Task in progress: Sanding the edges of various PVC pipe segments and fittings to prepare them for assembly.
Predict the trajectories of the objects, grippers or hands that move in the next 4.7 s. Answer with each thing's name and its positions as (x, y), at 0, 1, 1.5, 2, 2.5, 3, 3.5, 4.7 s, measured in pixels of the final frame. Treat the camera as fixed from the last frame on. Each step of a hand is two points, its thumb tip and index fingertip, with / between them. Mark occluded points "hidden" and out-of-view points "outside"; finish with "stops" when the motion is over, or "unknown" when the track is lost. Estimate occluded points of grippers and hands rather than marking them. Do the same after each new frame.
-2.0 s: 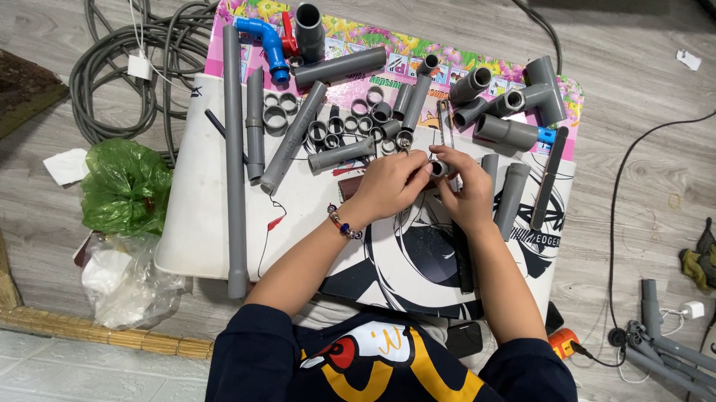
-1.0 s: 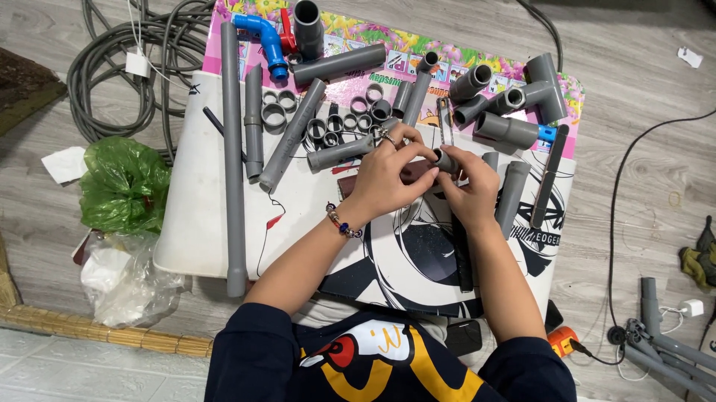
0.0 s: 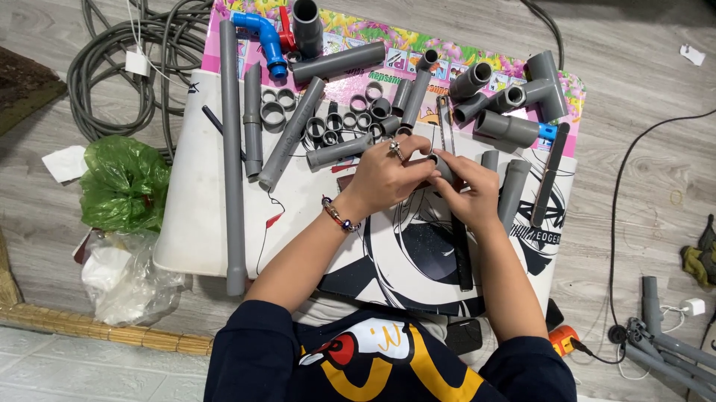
short grey PVC pipe segment: (442, 169) (443, 162) (409, 152) (414, 156) (427, 161) (430, 158) (438, 164) (428, 162)
flat dark metal file: (549, 175) (549, 175) (549, 175) (564, 177) (605, 148) (463, 171) (457, 172) (450, 173)
left hand: (439, 169)/(431, 170) (445, 174)/(432, 122) (428, 160)/(415, 147) (427, 165)/(433, 145) (435, 180)/(435, 138) (437, 168)/(437, 144) (446, 181)/(444, 170) (432, 168)/(435, 154)
right hand: (431, 171)/(435, 151) (436, 169)/(453, 151) (639, 154)/(582, 161) (564, 172)/(572, 167) (618, 153)/(614, 128) (468, 174)/(467, 149) (456, 170)/(457, 145) (445, 172)/(443, 152)

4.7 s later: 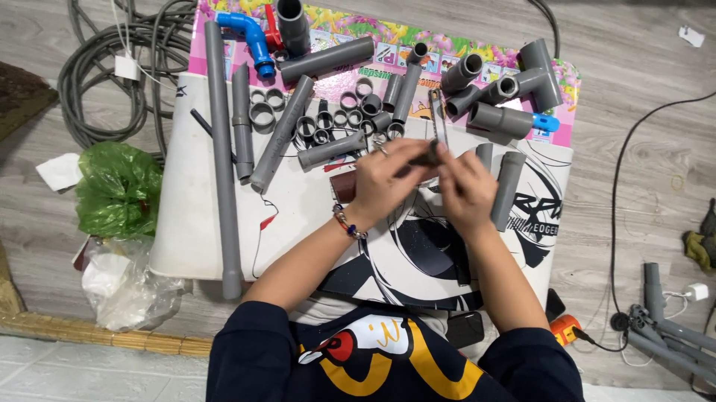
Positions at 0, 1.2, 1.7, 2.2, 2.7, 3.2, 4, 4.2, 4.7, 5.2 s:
short grey PVC pipe segment: (423, 156) (430, 154) (420, 156) (429, 160) (424, 159) (439, 160) (452, 172) (457, 178) stops
flat dark metal file: (442, 168) (448, 163) (441, 171) (458, 169) (450, 174) (464, 179) (490, 186) (488, 188) (490, 187) (501, 183)
left hand: (428, 162)/(430, 148) (436, 162)/(428, 153) (427, 158)/(423, 155) (431, 159)/(431, 156) (431, 153)/(431, 157) (441, 166)/(447, 146) (449, 176)/(462, 164) (454, 177)/(466, 167) (461, 183)/(468, 172) (463, 188)/(471, 170)
right hand: (441, 166)/(438, 145) (451, 155)/(447, 133) (437, 166)/(433, 145) (453, 166)/(458, 138) (451, 167)/(448, 147) (443, 171)/(453, 137) (461, 179)/(466, 175) (459, 182)/(464, 184) (460, 182)/(465, 182) (469, 174)/(474, 180)

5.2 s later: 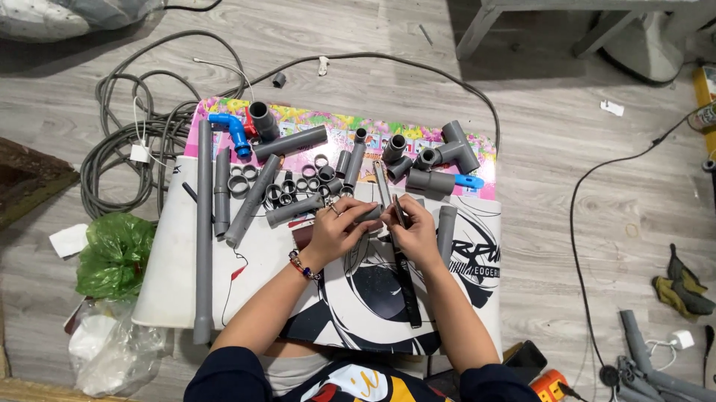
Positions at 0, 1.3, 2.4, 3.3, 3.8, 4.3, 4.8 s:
short grey PVC pipe segment: (368, 213) (375, 216) (360, 211) (350, 211) stops
flat dark metal file: (401, 216) (397, 220) (381, 211) (394, 198) (404, 211) (401, 211) (396, 211)
left hand: (374, 220)/(376, 205) (365, 220)/(367, 208) (350, 200)/(354, 192) (346, 185)/(336, 192) (329, 174)/(328, 179) (307, 164)/(314, 172) (313, 186)/(318, 218)
right hand: (382, 212)/(387, 216) (377, 216)/(381, 221) (367, 212)/(375, 192) (390, 204)/(391, 190) (408, 191)/(405, 179) (403, 194)/(401, 182) (397, 197)/(393, 185)

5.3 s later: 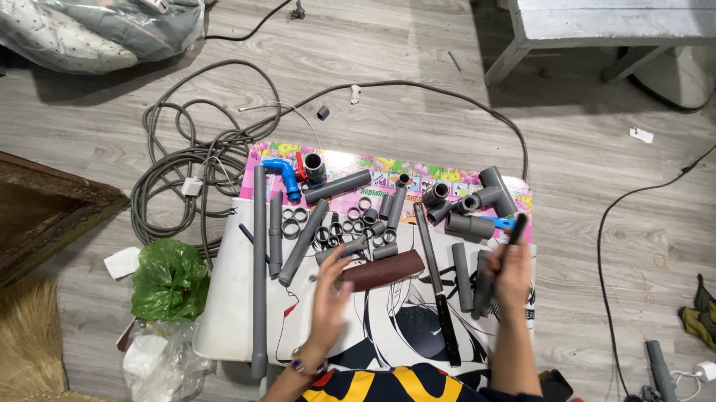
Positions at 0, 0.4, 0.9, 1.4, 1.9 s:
flat dark metal file: (503, 257) (547, 285) (543, 290) (541, 286) (559, 265)
left hand: (352, 287)/(354, 259) (227, 275)/(208, 276) (232, 270)/(218, 280) (233, 266)/(218, 275) (259, 302)/(242, 292)
right hand: (512, 247)/(505, 231) (529, 285)/(536, 288) (522, 292)/(530, 299) (521, 290)/(527, 300) (538, 270)/(551, 263)

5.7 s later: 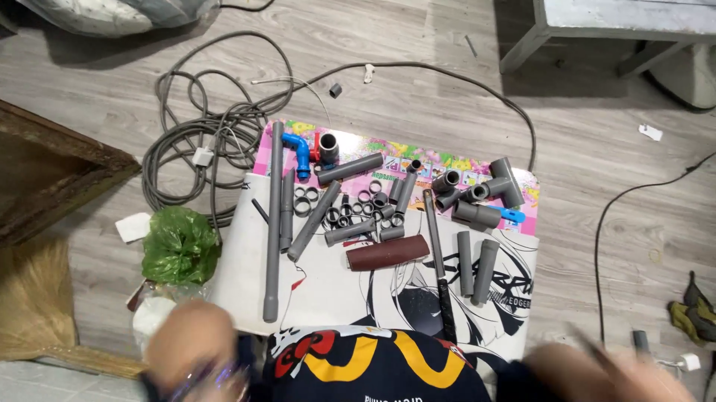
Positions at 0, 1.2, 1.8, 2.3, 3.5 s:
flat dark metal file: (593, 352) (440, 220) (450, 237) (453, 249) (447, 250)
left hand: (239, 340)/(228, 299) (376, 186)/(381, 176) (368, 198)/(366, 195) (359, 196)/(365, 190) (359, 190)/(350, 189)
right hand: (595, 328)/(603, 308) (442, 220)/(441, 197) (447, 224)/(436, 213) (450, 239)/(438, 230) (444, 244)/(436, 236)

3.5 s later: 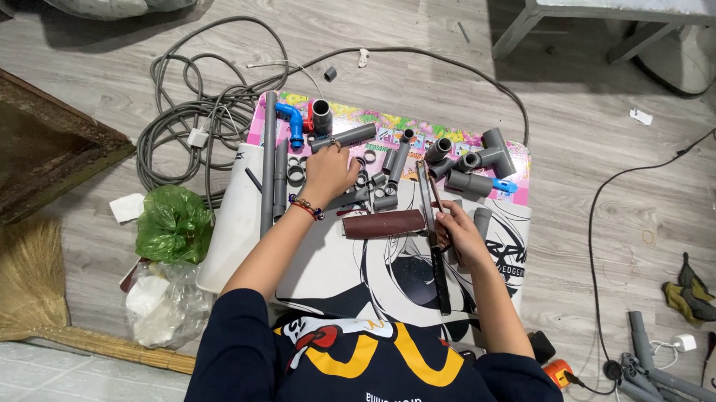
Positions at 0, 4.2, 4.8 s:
flat dark metal file: (443, 218) (609, 315) (555, 265)
left hand: (353, 160)/(344, 160) (188, 256)/(192, 243) (251, 221)/(243, 217)
right hand: (440, 212)/(432, 205) (621, 314)/(588, 299) (539, 270)/(557, 263)

